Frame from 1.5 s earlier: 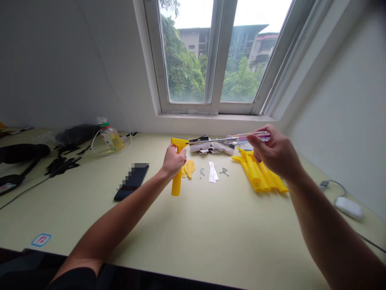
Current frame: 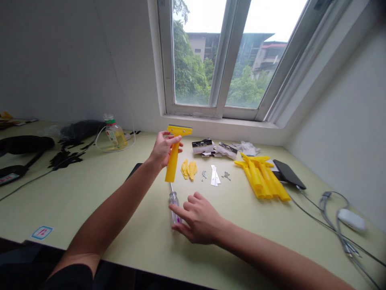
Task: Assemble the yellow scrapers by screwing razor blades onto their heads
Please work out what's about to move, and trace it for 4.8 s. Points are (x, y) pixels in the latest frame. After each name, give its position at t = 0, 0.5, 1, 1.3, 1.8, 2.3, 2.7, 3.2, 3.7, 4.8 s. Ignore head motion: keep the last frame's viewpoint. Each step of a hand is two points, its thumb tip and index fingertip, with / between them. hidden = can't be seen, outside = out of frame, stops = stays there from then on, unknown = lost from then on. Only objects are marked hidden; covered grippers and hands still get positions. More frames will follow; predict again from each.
yellow scraper: (174, 153) (185, 163) (188, 166) (188, 154) (186, 151) (193, 157) (191, 155) (196, 161) stops
black and white card sleeve: (227, 150) (221, 148) (226, 145) (217, 160) (203, 174) (199, 179) (198, 176) (196, 185) (195, 203) (208, 181)
left hand: (182, 138)/(171, 133) (192, 148)/(190, 144) (193, 151)/(193, 146) (183, 145)/(178, 135) (180, 140)/(171, 132) (191, 148)/(184, 141) (195, 151)/(188, 146) (197, 154)/(192, 151) (197, 154)/(191, 151) (196, 152)/(179, 145)
right hand: (175, 224)/(174, 206) (224, 155)/(225, 142) (228, 148)/(228, 139) (220, 165)/(216, 148) (208, 184)/(202, 162) (210, 185)/(206, 156) (212, 181)/(207, 157) (208, 185)/(199, 165) (204, 212)/(194, 171) (212, 180)/(213, 158)

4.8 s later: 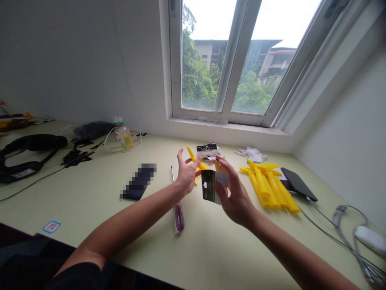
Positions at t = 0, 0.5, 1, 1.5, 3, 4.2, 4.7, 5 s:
yellow scraper: (201, 165) (206, 168) (205, 165) (205, 161) (202, 166) (179, 158) (175, 156) (177, 159)
black and white card sleeve: (213, 186) (220, 182) (206, 167) (210, 164) (195, 146) (179, 145) (177, 145) (181, 146)
left hand: (201, 157)/(185, 149) (211, 161)/(189, 148) unknown
right hand: (217, 185)/(219, 163) (221, 183)/(222, 161) (212, 192)/(207, 166) (223, 165)/(222, 159) (209, 178)/(213, 165) unknown

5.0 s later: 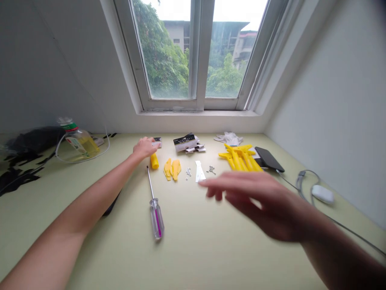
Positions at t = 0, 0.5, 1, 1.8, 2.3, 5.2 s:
black smartphone: (269, 159) (267, 157) (269, 149) (271, 145) (271, 146) (273, 165)
left hand: (159, 144)/(155, 143) (157, 155)/(158, 146) (158, 154)/(157, 145) (155, 151)/(154, 144) (162, 180)/(163, 173) (157, 188)/(158, 188)
right hand: (271, 239)/(252, 214) (265, 157)/(273, 154) (261, 160)/(281, 148) (261, 159)/(283, 141) (261, 159)/(281, 141) unknown

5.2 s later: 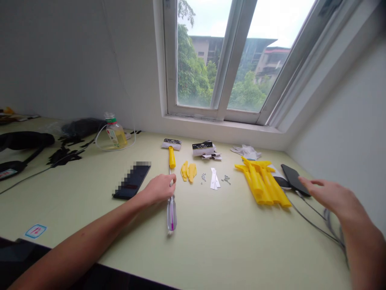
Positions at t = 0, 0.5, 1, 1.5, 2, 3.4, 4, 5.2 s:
screwdriver with clear and purple handle: (171, 200) (168, 219) (197, 233) (245, 229) stops
yellow scraper: hidden hidden (253, 181) (258, 178) (204, 179) (185, 189) (201, 203) (196, 215)
steel razor blade: hidden hidden hidden hidden hidden (215, 177) (222, 176) (210, 185)
left hand: (174, 185)/(174, 185) (172, 202)/(173, 205) (199, 215)/(202, 219) (248, 216)/(248, 210) (205, 171)/(210, 176) (188, 180)/(192, 185) (203, 201)/(203, 208) (210, 195)/(208, 195)

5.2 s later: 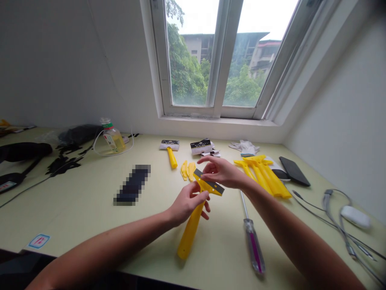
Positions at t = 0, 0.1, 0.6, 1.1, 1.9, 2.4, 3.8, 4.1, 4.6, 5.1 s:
steel razor blade: (209, 182) (209, 181) (206, 177) (207, 178) (207, 179) (208, 180) (204, 179) stops
left hand: (210, 192)/(208, 193) (212, 185)/(209, 190) (210, 178)/(207, 186) (209, 178)/(206, 187) (209, 177)/(207, 187) (210, 179)/(208, 190) (207, 177)/(205, 186) (207, 179)/(205, 187) (207, 178)/(205, 186) (205, 177)/(204, 184)
right hand: (203, 178)/(198, 166) (202, 177)/(199, 167) (210, 176)/(209, 178) (211, 178)/(209, 180) (210, 178)/(210, 180) (212, 179)/(212, 181) (213, 182)/(212, 186) (213, 182)/(213, 186) (211, 179)/(212, 186) (205, 182)/(208, 184)

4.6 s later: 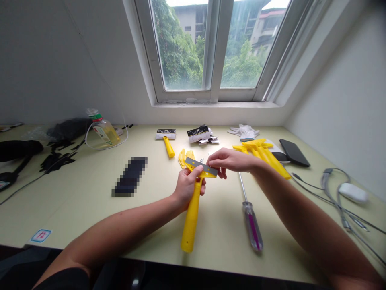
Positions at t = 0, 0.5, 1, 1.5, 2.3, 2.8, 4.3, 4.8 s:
yellow scraper: (195, 201) (194, 201) (194, 198) (207, 176) (209, 181) (212, 185) (183, 208) (192, 199)
steel razor blade: (201, 166) (200, 165) (199, 164) (213, 147) (213, 150) (213, 154) (189, 172) (200, 168)
small yellow clamp plate: hidden hidden hidden hidden hidden hidden (188, 156) (211, 151)
left hand: (204, 165)/(203, 173) (203, 164)/(202, 171) (201, 163)/(202, 169) (178, 136)/(177, 140) (170, 146)/(169, 139) (171, 139)/(166, 129) (190, 171)/(187, 176) (202, 167)/(198, 171)
right hand: (209, 166)/(210, 173) (202, 169)/(206, 171) (201, 169)/(204, 170) (215, 153)/(219, 154) (215, 156)/(219, 157) (215, 159)/(218, 160) (188, 147)/(185, 145) (213, 146)/(206, 135)

